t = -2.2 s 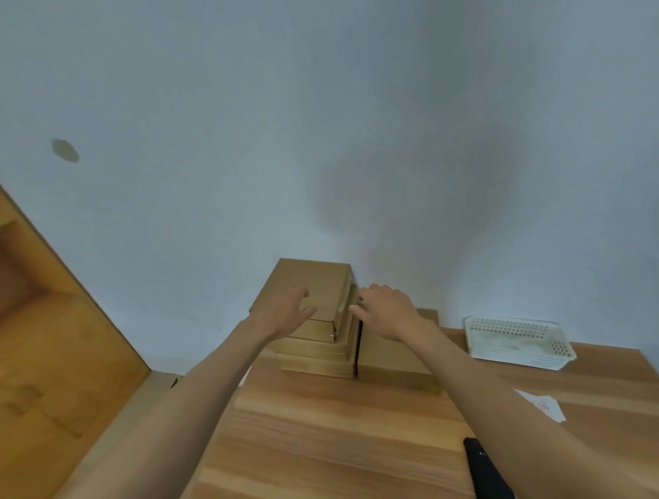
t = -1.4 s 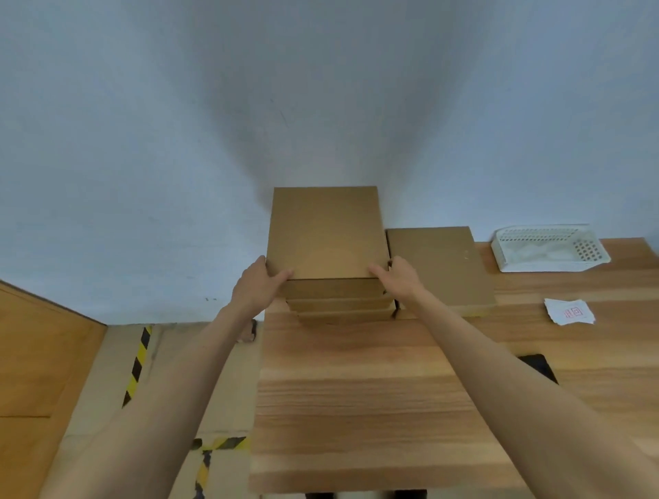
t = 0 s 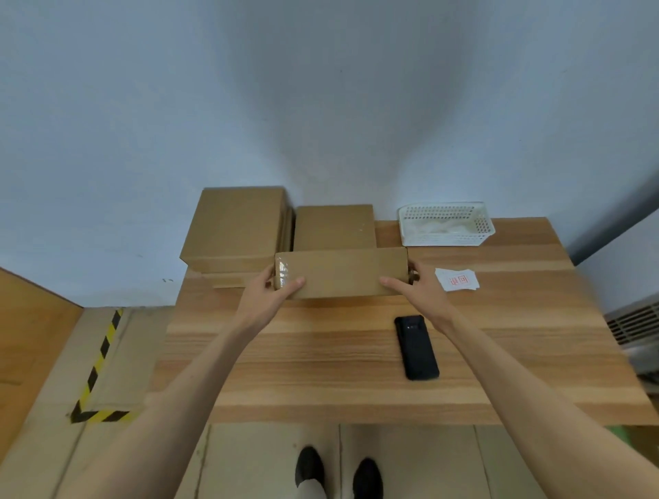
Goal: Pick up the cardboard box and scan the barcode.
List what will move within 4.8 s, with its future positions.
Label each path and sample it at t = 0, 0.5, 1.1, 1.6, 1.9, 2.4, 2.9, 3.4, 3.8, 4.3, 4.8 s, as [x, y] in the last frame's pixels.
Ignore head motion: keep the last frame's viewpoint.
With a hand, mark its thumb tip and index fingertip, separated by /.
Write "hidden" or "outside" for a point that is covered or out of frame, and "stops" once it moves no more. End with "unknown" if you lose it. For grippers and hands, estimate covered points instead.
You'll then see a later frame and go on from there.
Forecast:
cardboard box with shipping label: [342, 273] [338, 308] [339, 341] [340, 337] [335, 341] [334, 330] [334, 331] stops
black handheld barcode scanner: [416, 347] [416, 347] [416, 347] [416, 347] [416, 347] [416, 347] [413, 345] [414, 346] [419, 342] [394, 349] [384, 350]
left hand: [304, 280]/[294, 272] [302, 297]/[293, 286] [307, 332]/[289, 312] [300, 358]/[278, 362] [306, 356]/[293, 346] [302, 331]/[296, 314] [307, 323]/[291, 314] [306, 325]/[294, 316] [306, 324]/[294, 316] [308, 326]/[287, 317] [308, 326]/[287, 318]
right hand: [380, 279]/[394, 262] [384, 281]/[385, 279] [373, 323]/[382, 314] [368, 342]/[390, 352] [361, 364]/[380, 375] [366, 343]/[380, 337] [401, 336]/[423, 335] [394, 339]/[427, 346] [400, 324]/[425, 336] [370, 332]/[388, 347] [358, 336]/[381, 337]

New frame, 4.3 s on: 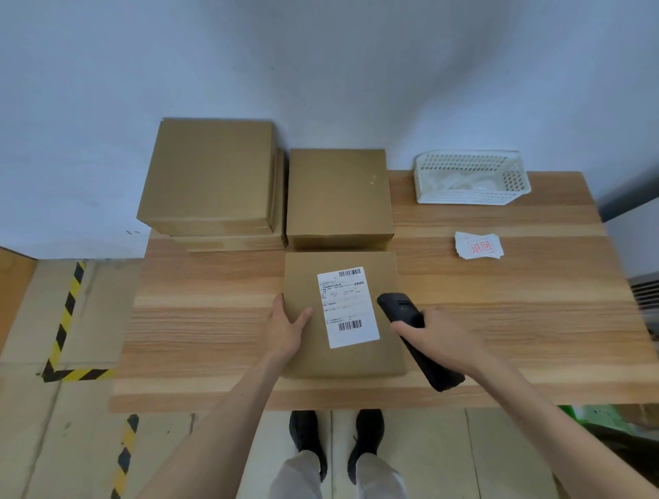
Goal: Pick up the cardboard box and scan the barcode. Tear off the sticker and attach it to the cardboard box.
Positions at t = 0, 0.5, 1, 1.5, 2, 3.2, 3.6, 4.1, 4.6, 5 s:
white sticker with red characters: [480, 245] [480, 245] [480, 245] [480, 245] [480, 245] [479, 245] [480, 245] [488, 241] [464, 242] [465, 247]
left hand: [311, 306]/[283, 292] [309, 306]/[282, 293] [309, 305]/[283, 293] [309, 307]/[283, 295] [309, 300]/[280, 280] [468, 256]/[461, 250] [459, 258]/[460, 258] [468, 243]/[470, 238] [446, 247]/[443, 243] [447, 250]/[445, 245]
right hand: [395, 325]/[416, 341] [380, 330]/[407, 330] [385, 325]/[414, 330] [410, 319]/[438, 324] [417, 313]/[443, 319] [493, 261]/[491, 249] [492, 257]/[491, 247] [499, 238]/[501, 239] [483, 251]/[481, 252] [485, 257]/[481, 257]

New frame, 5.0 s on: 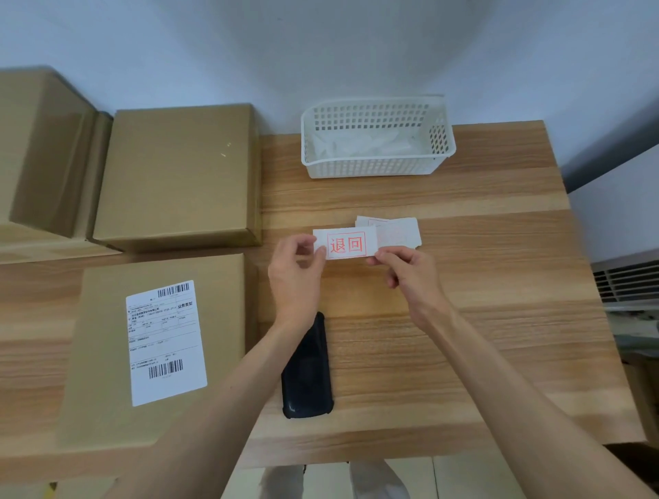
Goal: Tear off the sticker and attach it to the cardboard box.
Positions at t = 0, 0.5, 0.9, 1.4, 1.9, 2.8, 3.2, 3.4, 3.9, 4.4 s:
white sticker with red characters: [346, 243] [359, 246] [358, 245] [359, 244] [359, 245] [300, 190] [265, 180] [280, 196] [301, 204] [292, 232]
white sticker backing paper: hidden hidden hidden hidden hidden [366, 195] [374, 131] [371, 126] hidden hidden
left hand: [320, 249]/[316, 242] [357, 258]/[356, 253] [354, 257]/[354, 252] [356, 255]/[355, 253] [351, 256]/[350, 256] [264, 193]/[271, 193] [254, 192]/[262, 195] [267, 207]/[275, 210] [294, 216]/[295, 217] [303, 244]/[302, 242]
right hand: [379, 255]/[372, 256] [371, 256]/[363, 257] [366, 256]/[360, 255] [366, 256]/[358, 257] [359, 256]/[350, 257] [401, 206]/[397, 208] [404, 127]/[399, 125] [397, 114]/[394, 112] [349, 160]/[354, 182] [317, 235]/[312, 239]

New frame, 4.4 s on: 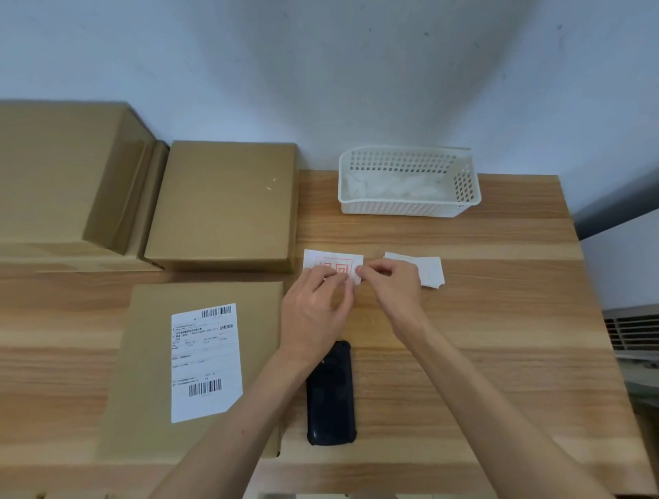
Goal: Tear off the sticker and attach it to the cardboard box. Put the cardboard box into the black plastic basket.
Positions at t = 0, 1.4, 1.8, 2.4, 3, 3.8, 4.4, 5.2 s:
white sticker with red characters: [334, 265] [198, 435] [204, 438] [210, 430] [202, 438] outside stops
left hand: [346, 278]/[343, 276] [162, 430]/[162, 444] [169, 431]/[164, 452] [197, 411]/[161, 427] [199, 448]/[146, 450] [145, 403]/[139, 373] [82, 413]/[95, 371] unknown
right hand: [357, 270]/[353, 274] [231, 425]/[229, 436] [240, 428]/[239, 444] [215, 413]/[254, 412] [207, 450]/[257, 450] [249, 396]/[265, 375] [285, 425]/[297, 384] unknown

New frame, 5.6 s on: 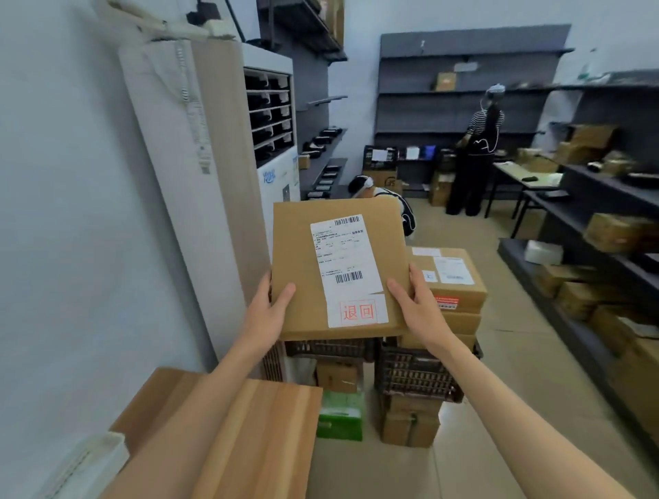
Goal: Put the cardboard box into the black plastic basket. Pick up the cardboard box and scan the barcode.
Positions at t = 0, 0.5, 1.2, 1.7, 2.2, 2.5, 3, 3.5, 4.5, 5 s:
cardboard box with shipping label: [341, 269] [350, 231] [333, 255] [332, 288] [333, 310] [334, 300] [334, 300] [334, 300] hidden hidden
left hand: [291, 282]/[281, 267] [317, 238]/[308, 231] [310, 262]/[307, 261] [312, 293]/[308, 295] [314, 317]/[308, 316] [319, 287]/[314, 287] [307, 248]/[297, 248] [199, 326]/[171, 329] unknown
right hand: [390, 280]/[400, 260] [381, 241]/[389, 231] [356, 263]/[362, 260] [351, 295]/[360, 298] [355, 317]/[366, 318] [345, 286]/[352, 288] [316, 245]/[318, 247] [231, 297]/[227, 295] unknown

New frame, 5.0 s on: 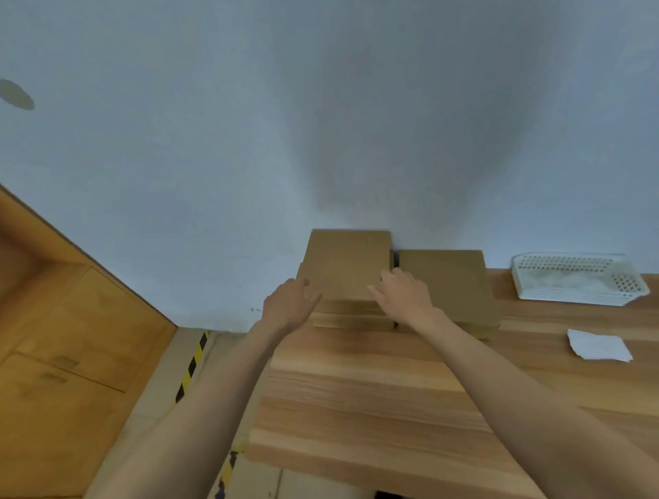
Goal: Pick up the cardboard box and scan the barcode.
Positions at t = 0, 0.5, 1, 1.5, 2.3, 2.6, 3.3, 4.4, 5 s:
cardboard box with shipping label and handwritten note: [346, 268] [345, 267] [347, 269] [346, 296] [432, 295] [461, 319] [466, 333] [481, 324] [452, 397]
left hand: [318, 290]/[306, 281] [315, 288]/[301, 284] [315, 293]/[306, 292] [311, 326]/[304, 319] [391, 320]/[368, 302] [427, 326]/[404, 309] [445, 330]/[415, 299] [475, 359]/[443, 340] [425, 405]/[415, 387]
right hand: [370, 283]/[383, 285] [369, 291]/[388, 292] [372, 289]/[392, 289] [374, 321]/[389, 321] [484, 314]/[493, 315] [513, 342]/[518, 322] [556, 305]/[536, 311] [531, 358]/[543, 367] [538, 421]/[560, 431]

